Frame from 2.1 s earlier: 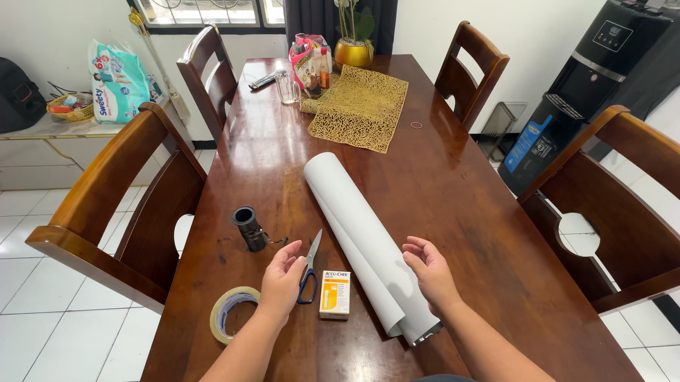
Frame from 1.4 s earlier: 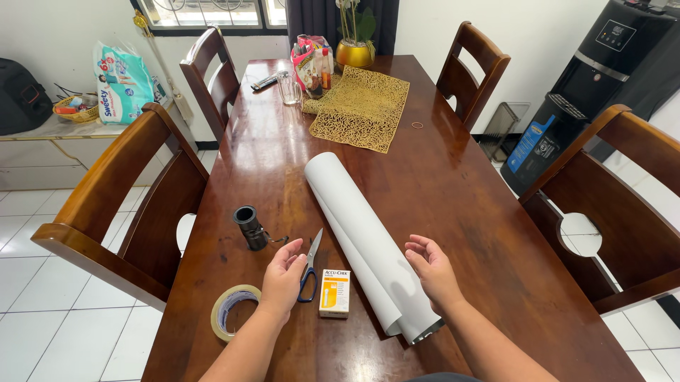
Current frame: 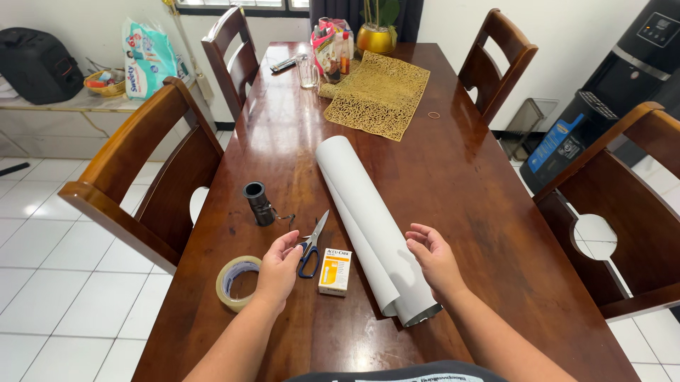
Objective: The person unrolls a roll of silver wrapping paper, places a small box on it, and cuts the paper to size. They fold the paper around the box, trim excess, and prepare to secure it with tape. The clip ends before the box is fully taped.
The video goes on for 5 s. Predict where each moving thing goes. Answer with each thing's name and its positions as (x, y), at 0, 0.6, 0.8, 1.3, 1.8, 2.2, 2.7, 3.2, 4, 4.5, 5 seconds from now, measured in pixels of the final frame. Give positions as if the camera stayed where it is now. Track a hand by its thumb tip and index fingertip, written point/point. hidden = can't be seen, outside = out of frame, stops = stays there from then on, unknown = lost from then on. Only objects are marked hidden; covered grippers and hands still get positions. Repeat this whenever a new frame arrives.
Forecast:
roll of silver wrapping paper with white backing: (372, 225) (372, 225) (372, 225) (363, 226) (391, 230) (388, 220) (396, 224) (420, 230) (414, 216) (425, 209) (427, 213)
small white and yellow Accu-Chek box: (335, 271) (335, 271) (335, 271) (334, 275) (360, 244) (403, 259) (365, 268) (367, 267) (379, 253) (382, 257) (406, 247)
left hand: (299, 247)/(298, 233) (268, 251)/(267, 236) (262, 251)/(265, 237) (339, 304)/(342, 253) (367, 269)/(353, 220) (407, 285)/(389, 234) (370, 297)/(365, 248) (366, 296)/(367, 250) (382, 276)/(367, 232) (381, 284)/(381, 240) (409, 270)/(400, 229)
right hand: (410, 241)/(411, 226) (349, 244)/(347, 233) (368, 246)/(371, 223) (385, 285)/(389, 233) (419, 262)/(435, 231) (409, 281)/(391, 255) (446, 264)/(461, 221) (500, 261)/(493, 232) (486, 296)/(495, 283) (481, 291)/(479, 246) (420, 315)/(404, 294)

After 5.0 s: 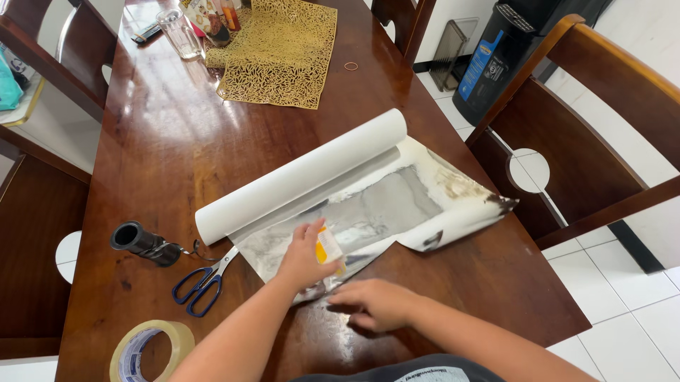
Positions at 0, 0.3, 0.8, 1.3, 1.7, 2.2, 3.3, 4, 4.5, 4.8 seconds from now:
roll of silver wrapping paper with white backing: (345, 196) (339, 209) (326, 180) (321, 174) (321, 179) (320, 179) (319, 178) (317, 177) stops
small white and yellow Accu-Chek box: (326, 247) (298, 242) (350, 228) (355, 250) (357, 244) (365, 249) (364, 244) (364, 234) hidden hidden
left hand: (339, 266)/(322, 220) (301, 265)/(299, 218) (363, 252)/(344, 201) (367, 281)/(364, 234) (368, 275)/(363, 237) (362, 276)/(364, 232) (355, 266)/(353, 263) (357, 246)/(351, 245) (352, 220)/(348, 218) (352, 216)/(351, 213)
right hand: (357, 314)/(336, 297) (453, 293)/(426, 246) (373, 314)/(357, 279) (398, 284)/(395, 278) (398, 279)/(393, 276) (364, 279)/(379, 231) (381, 288)/(371, 245) (380, 248)/(383, 240) (376, 244)/(373, 218) (380, 244)/(371, 217)

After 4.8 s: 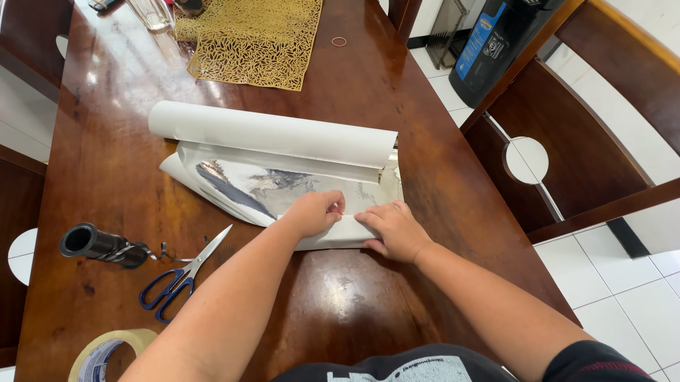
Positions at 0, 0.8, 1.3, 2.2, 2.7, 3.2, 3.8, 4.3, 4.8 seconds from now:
roll of silver wrapping paper with white backing: (297, 170) (296, 165) (293, 167) (296, 167) (299, 176) (304, 181) (307, 182) (308, 182) (299, 176)
small white and yellow Accu-Chek box: hidden hidden hidden hidden (342, 246) (338, 259) (330, 267) stops
left hand: (339, 216)/(338, 212) (341, 214)/(341, 194) (326, 232)/(337, 198) (332, 235)/(341, 199) (319, 277)/(326, 246) (293, 296)/(293, 268) (314, 278)/(310, 248) (303, 280)/(302, 246) (325, 287)/(324, 262)
right hand: (368, 246)/(359, 217) (364, 216)/(356, 199) (361, 207)/(354, 202) (362, 215)/(357, 201) (362, 279)/(352, 239) (329, 280)/(335, 234) (336, 299)/(343, 241) (391, 272)/(392, 262) (326, 266)/(335, 251)

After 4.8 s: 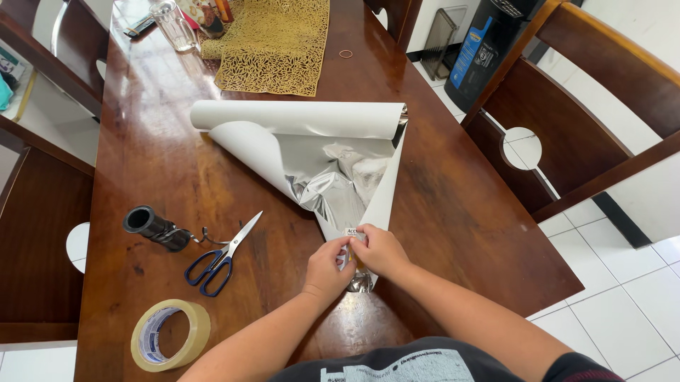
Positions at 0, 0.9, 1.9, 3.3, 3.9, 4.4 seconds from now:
roll of silver wrapping paper with white backing: (321, 168) (327, 181) (329, 178) (329, 178) (329, 178) (319, 181)
small white and yellow Accu-Chek box: (353, 244) (359, 252) (365, 243) (454, 175) stops
blue-handled scissors: (224, 255) (224, 255) (224, 255) (223, 296) (427, 213) (460, 153)
left hand: (353, 260)/(350, 238) (328, 273)/(324, 262) (304, 263)/(302, 254) (179, 280)/(181, 266) (303, 252)/(284, 238) (316, 269)/(287, 247)
right hand: (352, 242)/(358, 230) (368, 276)/(357, 225) (357, 252)/(356, 215) (276, 302)/(283, 289) (434, 230)/(430, 223) (412, 233)/(412, 202)

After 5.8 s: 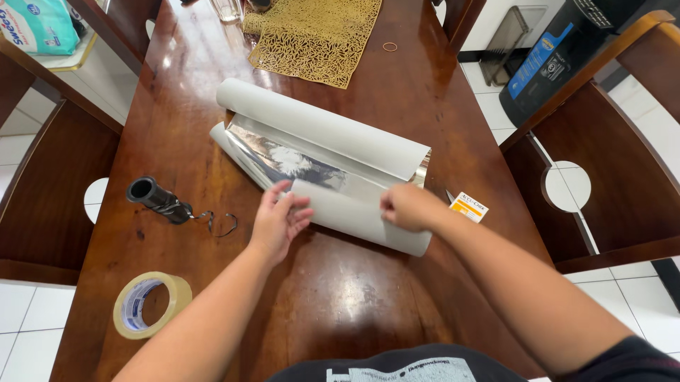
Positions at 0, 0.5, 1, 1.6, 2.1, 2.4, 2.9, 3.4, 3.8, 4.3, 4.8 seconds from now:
roll of silver wrapping paper with white backing: (327, 164) (329, 158) stops
left hand: (287, 198)/(289, 189) (338, 238)/(345, 200) (327, 227)/(330, 190) (331, 218)/(333, 193) (332, 220)/(334, 193) (332, 220)/(334, 193) (335, 223)/(333, 192) (357, 246)/(363, 215) (357, 247)/(364, 215) (354, 246)/(362, 217) (336, 242)/(341, 212)
right hand: (385, 215)/(386, 212) (400, 173)/(397, 171) (360, 225)/(349, 196) (363, 225)/(356, 198) (363, 225)/(356, 199) (362, 225)/(356, 200) (362, 227)/(356, 202) (366, 237)/(366, 200) (366, 259)/(371, 220) (400, 264)/(412, 229) (418, 269)/(430, 237)

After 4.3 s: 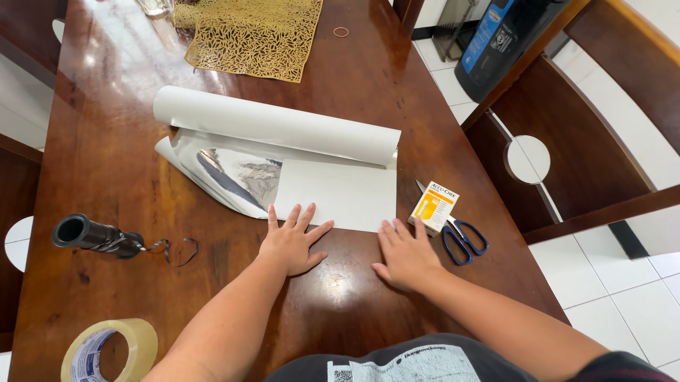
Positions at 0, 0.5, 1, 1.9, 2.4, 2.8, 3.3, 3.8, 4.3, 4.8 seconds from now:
roll of silver wrapping paper with white backing: (289, 159) (291, 160) (292, 161) (297, 159) (292, 161) (290, 161) (291, 160) (290, 157) (287, 167) (284, 200)
left hand: (326, 254)/(330, 222) (305, 253)/(307, 220) (280, 248)/(268, 218) (325, 258)/(325, 224) (323, 260)/(327, 226) (309, 256)/(309, 224) (273, 245)/(265, 219) (289, 210)/(264, 186) (223, 192)/(253, 201) (242, 287)/(254, 269)
right hand: (375, 265)/(383, 226) (394, 267)/(402, 232) (394, 266)/(400, 230) (334, 264)/(339, 226) (360, 266)/(366, 230) (382, 266)/(392, 232) (385, 261)/(395, 231) (385, 204)/(402, 194) (383, 260)/(364, 255) (363, 283)/(328, 279)

